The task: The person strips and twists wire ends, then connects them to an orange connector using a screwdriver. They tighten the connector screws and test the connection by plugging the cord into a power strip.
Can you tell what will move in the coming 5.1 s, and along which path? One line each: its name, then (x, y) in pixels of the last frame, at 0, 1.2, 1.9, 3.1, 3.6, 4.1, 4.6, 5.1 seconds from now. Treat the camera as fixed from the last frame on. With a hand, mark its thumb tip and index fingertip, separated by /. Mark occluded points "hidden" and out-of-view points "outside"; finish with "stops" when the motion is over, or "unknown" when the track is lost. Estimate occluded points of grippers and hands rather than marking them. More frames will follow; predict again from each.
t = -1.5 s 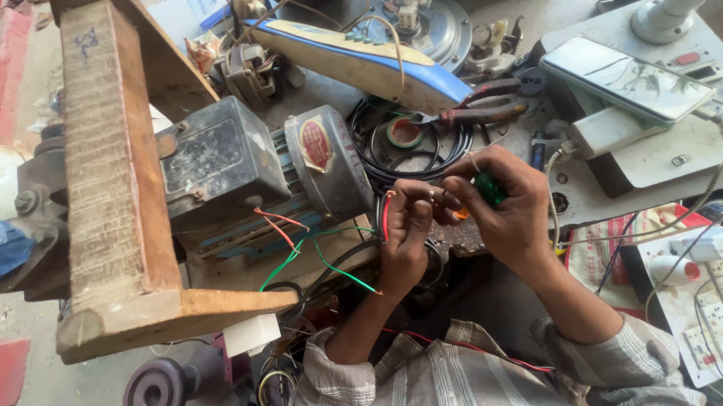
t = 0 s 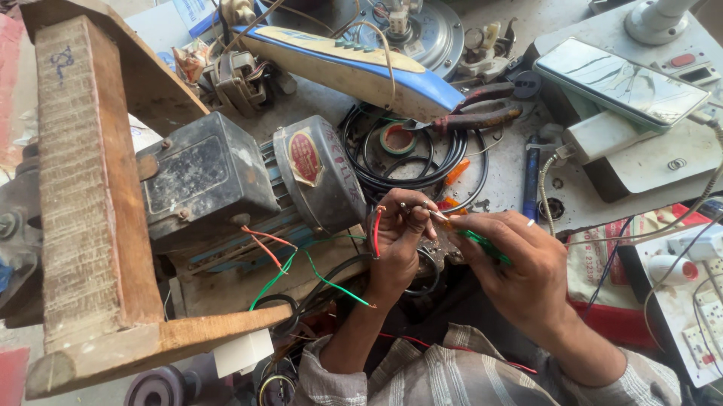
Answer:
green-handled screwdriver: (480, 241) hidden (479, 227) hidden hidden (492, 224) (520, 216) (479, 220)
left hand: (425, 210)/(427, 208) (431, 216)/(429, 212) (425, 207)/(430, 205) (432, 211)/(433, 207) (436, 215)/(436, 213) (419, 206)/(426, 202) (421, 204)/(424, 190) (426, 208)/(432, 189)
right hand: (458, 235)/(459, 219) (455, 237)/(446, 216) (461, 239)/(463, 217) (458, 232)/(450, 213) (468, 223)/(455, 227) (468, 233)/(469, 199) (481, 214)/(484, 197) (450, 226)/(451, 199)

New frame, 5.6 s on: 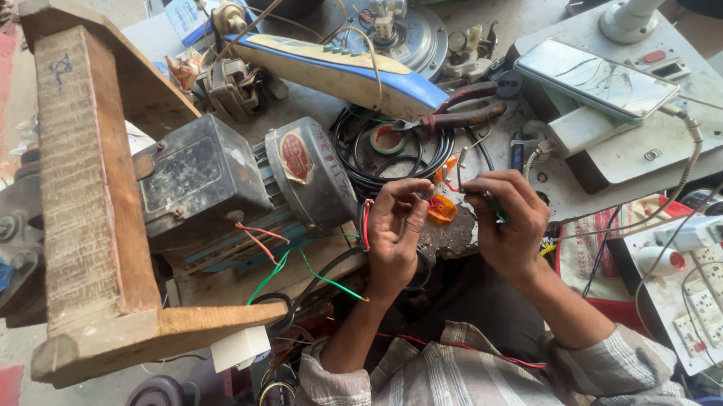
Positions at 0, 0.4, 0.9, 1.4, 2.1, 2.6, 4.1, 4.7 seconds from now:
green-handled screwdriver: (493, 205) (487, 209) (481, 214) (472, 233) (462, 230) hidden (463, 236) (481, 228)
left hand: (425, 202)/(427, 185) (422, 207)/(424, 193) (424, 206)/(427, 198) (417, 205)/(426, 200) (414, 206)/(417, 202) (420, 208)/(418, 207) stops
right hand: (471, 189)/(471, 182) (454, 211)/(440, 195) (454, 225)/(459, 196) (449, 233)/(448, 208) (449, 229)/(443, 204) (446, 226)/(439, 208) (442, 236)/(439, 212) (443, 231)/(437, 214)

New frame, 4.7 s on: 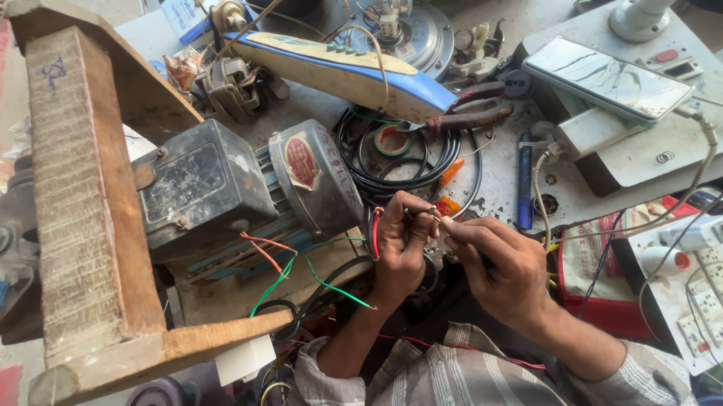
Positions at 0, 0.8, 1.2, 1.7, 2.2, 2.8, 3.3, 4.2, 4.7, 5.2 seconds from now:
green-handled screwdriver: (493, 235) (517, 224) (668, 55) hidden hidden outside (683, 301) hidden hidden (559, 300)
smartphone with cracked screen: (608, 79) (608, 79) (597, 75) (599, 83) (604, 128) (646, 213) (619, 295) hidden hidden hidden
white phone charging cable: (679, 204) (679, 204) (679, 204) (684, 209) hidden hidden (609, 348) (538, 213) stops
left hand: (430, 214)/(430, 215) (419, 206)/(425, 199) (429, 212)/(432, 196) (431, 213)/(435, 199) (434, 216)/(438, 201) (432, 216)/(434, 201) (430, 216)/(433, 204) (426, 212)/(427, 194) (425, 213)/(423, 193) (414, 224)/(403, 191)
right hand: (454, 238)/(448, 221) (489, 225)/(485, 205) (594, 122)/(665, 51) (604, 129)/(654, 57) (603, 182)/(684, 137) (645, 267)/(722, 236) (629, 323)/(650, 289) (498, 223)/(504, 209) (509, 221)/(512, 210) (548, 306)/(528, 280)

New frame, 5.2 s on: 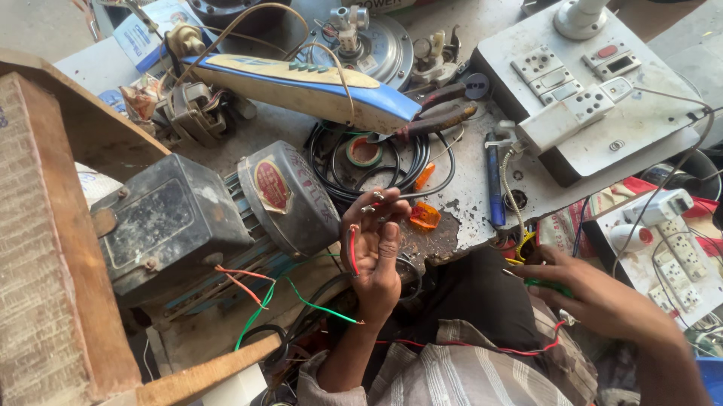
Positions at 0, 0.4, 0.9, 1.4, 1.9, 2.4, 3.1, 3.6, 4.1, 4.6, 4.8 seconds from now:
green-handled screwdriver: (542, 284) (448, 189) (458, 191) (470, 194) stops
coiled black power cord: (382, 188) (386, 191) (387, 184) (389, 193) (395, 202) (407, 208) (414, 206) (417, 207) (407, 203) stops
small red plug pin holder: (417, 211) (417, 211) (418, 213) (452, 216) (478, 202) (494, 211) (525, 232) (515, 219) (513, 220) (508, 219) (503, 222)
left hand: (392, 226)/(378, 195) (398, 226)/(358, 179) (388, 220)/(370, 181) (412, 227)/(409, 212) (461, 217)/(456, 210) (482, 225)/(472, 217) (501, 235)/(492, 227) (507, 235)/(496, 227) (498, 227)/(485, 220) (494, 233)/(491, 217) (493, 230)/(485, 221)
right hand: (531, 292)/(510, 269) (449, 200)/(445, 182) (418, 216)/(418, 201) (462, 218)/(467, 205) (490, 203)/(486, 189) (497, 214)/(501, 196) (520, 229)/(506, 200) (510, 220)/(502, 222) (522, 233)/(514, 200) (512, 223)/(504, 198) (502, 231)/(497, 209)

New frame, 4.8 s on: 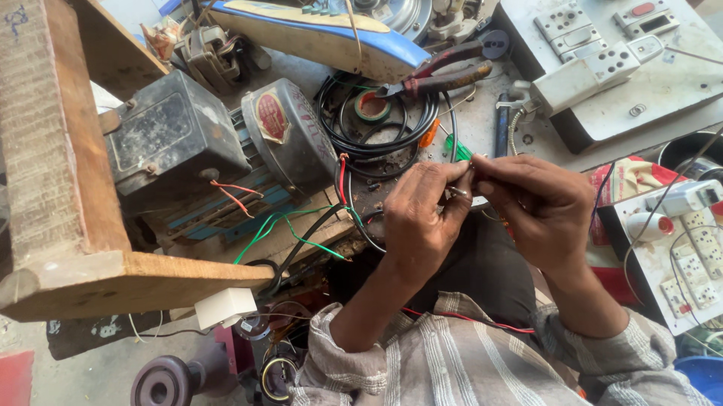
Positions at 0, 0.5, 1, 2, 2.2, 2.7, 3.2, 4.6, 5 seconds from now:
coiled black power cord: (387, 145) (385, 150) (394, 148) stops
small red plug pin holder: (478, 167) (482, 174) (454, 169) hidden hidden (453, 176) (418, 169) (428, 163) (440, 176)
left hand: (472, 179)/(463, 168) (455, 195)/(455, 154) (446, 171)/(445, 154) (444, 181)/(445, 164) (446, 181)/(446, 163) (448, 183)/(453, 159) (409, 165)/(414, 156) (427, 174)/(426, 159) (438, 183)/(438, 177)
right hand: (483, 184)/(479, 160) (507, 169)/(494, 155) (472, 173)/(460, 157) (460, 177)/(458, 167) (460, 178)/(457, 167) (452, 180)/(480, 157) (421, 195)/(435, 175) (446, 171)/(449, 156) (448, 181)/(469, 182)

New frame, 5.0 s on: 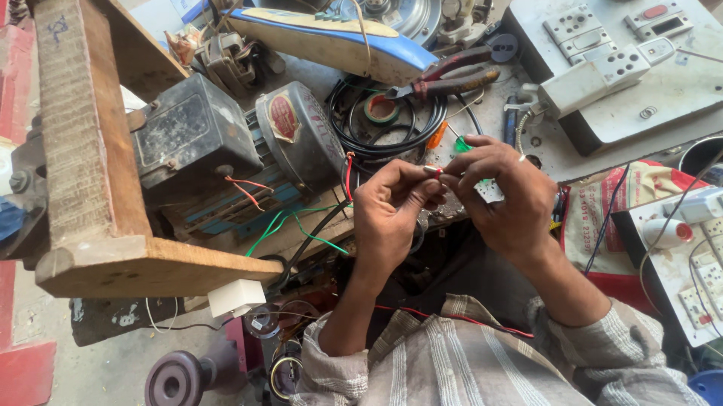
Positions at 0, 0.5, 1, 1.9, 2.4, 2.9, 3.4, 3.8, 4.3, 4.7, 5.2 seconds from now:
coiled black power cord: (398, 148) (395, 146) (398, 145) (396, 137) (398, 133) (397, 131) (397, 141) stops
orange translucent plug cover: (437, 182) (437, 182) (437, 182) (437, 182) (437, 182) (437, 182) (437, 182) (437, 182) (445, 176) (444, 163) (455, 159)
small red plug pin holder: (438, 173) (448, 168) (448, 173) (437, 165) (445, 169) (439, 167) (434, 166) (461, 153) (496, 142) (450, 172) (458, 148)
left hand: (437, 179)/(437, 174) (437, 172)/(436, 162) (442, 169)/(440, 160) (429, 153)/(432, 151) (433, 156)/(431, 144) (433, 161)/(422, 142) (419, 162)/(407, 149) (432, 166)/(424, 144) (444, 182)/(437, 158) (445, 169)/(446, 161) (453, 181)/(446, 142)
right hand: (446, 177)/(466, 178) (454, 177)/(472, 160) (451, 181)/(462, 165) (452, 170)/(441, 156) (456, 167)/(447, 157) (446, 173)/(444, 156) (444, 179)/(439, 155) (469, 165)/(466, 148) (504, 153)/(501, 135) (463, 178)/(455, 159) (467, 161)/(465, 140)

